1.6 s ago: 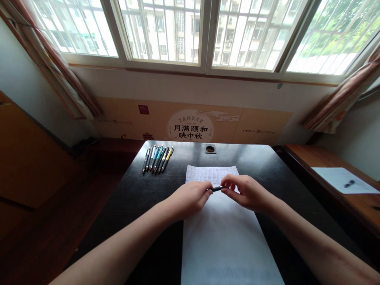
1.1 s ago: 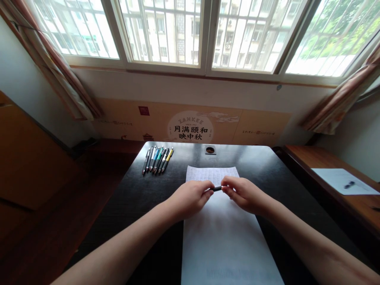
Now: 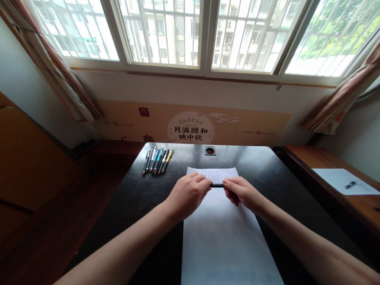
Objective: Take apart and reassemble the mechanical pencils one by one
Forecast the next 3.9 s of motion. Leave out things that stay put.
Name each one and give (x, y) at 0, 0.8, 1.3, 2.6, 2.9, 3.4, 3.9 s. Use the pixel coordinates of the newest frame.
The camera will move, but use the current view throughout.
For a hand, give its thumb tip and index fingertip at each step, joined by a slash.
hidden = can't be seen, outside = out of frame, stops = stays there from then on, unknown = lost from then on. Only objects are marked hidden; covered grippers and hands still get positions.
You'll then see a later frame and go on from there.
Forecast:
white pen with black grip: (214, 185) (220, 198) (233, 185) (274, 197) (243, 190) (244, 186) (233, 189)
left hand: (209, 188)/(211, 187) (219, 198)/(225, 200) (202, 181)/(208, 178) (200, 189)/(203, 184) (201, 190)/(204, 180) (200, 191)/(204, 181) (202, 193)/(203, 182)
right hand: (221, 181)/(230, 197) (220, 185)/(215, 169) (232, 176)/(229, 161) (252, 193)/(254, 186) (248, 168)/(228, 194) (226, 184)/(220, 190) (221, 196)/(221, 198)

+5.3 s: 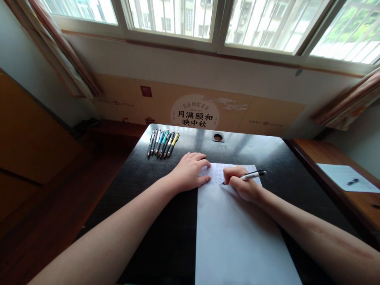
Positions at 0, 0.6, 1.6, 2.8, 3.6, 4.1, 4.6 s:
white pen with black grip: (245, 177) (262, 162) (283, 144) (255, 148) (256, 148) (259, 152) (259, 152)
left hand: (209, 178)/(210, 168) (209, 179)/(210, 169) (204, 165)/(206, 156) unknown
right hand: (231, 183)/(232, 186) (253, 155)/(240, 159) (283, 148)/(279, 139) (257, 152)/(252, 144) (255, 150)/(254, 143) (264, 146)/(259, 142) (264, 147)/(257, 144)

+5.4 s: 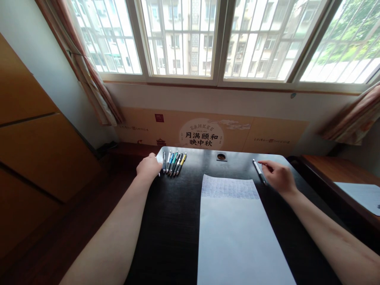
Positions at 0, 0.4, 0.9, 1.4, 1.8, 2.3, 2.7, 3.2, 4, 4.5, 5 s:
black pen barrel: (159, 162) (159, 156) (210, 170) (222, 179) (219, 182) (217, 179) (215, 178) stops
small pen tip cone: hidden hidden (230, 186) (244, 186) (242, 187) (240, 189) (239, 190) (239, 190) (234, 189) stops
left hand: (158, 165)/(156, 158) (162, 160)/(161, 155) (213, 172)/(208, 167) (225, 181)/(220, 179) (227, 187)/(225, 185) (229, 182)/(225, 181) (226, 179)/(222, 180) (227, 180)/(223, 181) (228, 184)/(224, 183) stops
right hand: (264, 166)/(259, 163) (264, 166)/(259, 163) (241, 175)/(230, 180) (240, 180)/(242, 194) (237, 183)/(237, 198) (238, 183)/(236, 200) (231, 191)/(231, 189) (233, 188)/(231, 186) (232, 188)/(234, 196) (233, 186)/(231, 197) (233, 184)/(230, 198)

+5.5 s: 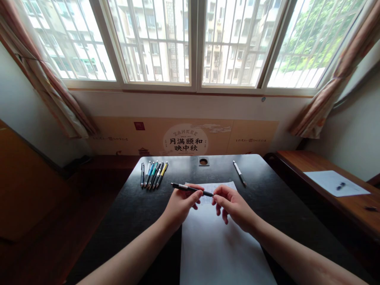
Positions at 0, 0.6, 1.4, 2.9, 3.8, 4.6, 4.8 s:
black pen barrel: (192, 190) (184, 183) (193, 194) (215, 227) stops
thin pen refill: hidden (208, 192) (219, 178) (202, 193) (194, 229) stops
small pen tip cone: (215, 196) (220, 196) (227, 185) (211, 201) (217, 196) (224, 201) (226, 199)
left hand: (204, 193)/(204, 191) (194, 182)/(194, 186) (201, 194)/(189, 178) (196, 182)/(197, 187) (194, 214)/(194, 219) (194, 211)/(194, 215) (193, 209)/(195, 211)
right hand: (212, 197)/(215, 199) (221, 199)/(223, 205) (227, 187)/(229, 193) (212, 202)/(212, 207) (217, 195)/(214, 195) (227, 201)/(222, 203) (229, 201)/(224, 203)

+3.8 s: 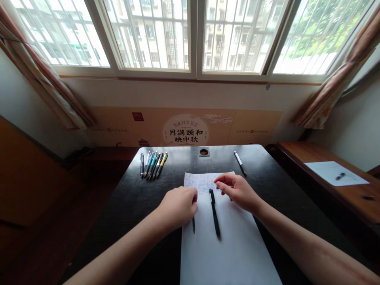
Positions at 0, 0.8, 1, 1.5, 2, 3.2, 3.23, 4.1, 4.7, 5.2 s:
thin pen refill: (194, 217) (193, 217) (195, 215) (196, 217) (196, 216) (200, 196) (201, 196) (191, 216) stops
small pen spring: hidden hidden hidden hidden hidden (210, 198) (210, 198) (206, 200) (202, 210) (202, 209)
small pen tip cone: (217, 185) (224, 190) (225, 189) (227, 190) (228, 191) hidden hidden hidden hidden hidden
left hand: (194, 203)/(193, 207) (194, 200)/(193, 204) (193, 198)/(195, 200) (199, 203)/(201, 205) (193, 207)/(195, 211) (197, 197)/(203, 198) (197, 196)/(202, 198) (187, 208)/(190, 215) (188, 210)/(192, 215) (188, 211)/(193, 215)
right hand: (216, 184)/(214, 184) (227, 191)/(222, 192) (229, 190)/(224, 192) (226, 192)/(219, 191) (212, 217)/(207, 222) (213, 201)/(210, 203) (213, 200)/(211, 203) (209, 203)/(204, 203) (205, 213)/(202, 211) (205, 213)/(196, 199)

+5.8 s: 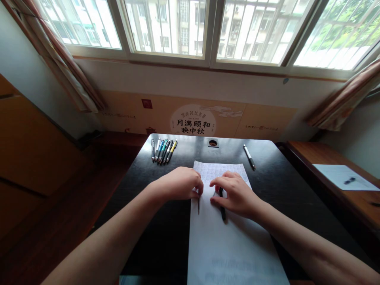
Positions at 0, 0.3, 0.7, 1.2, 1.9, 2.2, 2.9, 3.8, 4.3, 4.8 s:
thin pen refill: (198, 200) (198, 201) (199, 201) (200, 201) (207, 204) stops
left hand: (197, 195)/(202, 198) (197, 195)/(201, 198) (197, 196)/(202, 198) (197, 195)/(202, 197) (215, 196)/(216, 188) (220, 199)/(219, 191) (214, 196)/(212, 191) (213, 195)/(210, 192) (212, 197)/(209, 191) (208, 189)/(209, 186)
right hand: (214, 199)/(211, 189) (214, 198)/(208, 188) (214, 198)/(207, 188) (212, 198)/(209, 189) (229, 189)/(225, 190) (227, 197)/(224, 199) (228, 202)/(222, 204) (231, 203)/(225, 207) (234, 203)/(224, 206) (234, 202)/(228, 208)

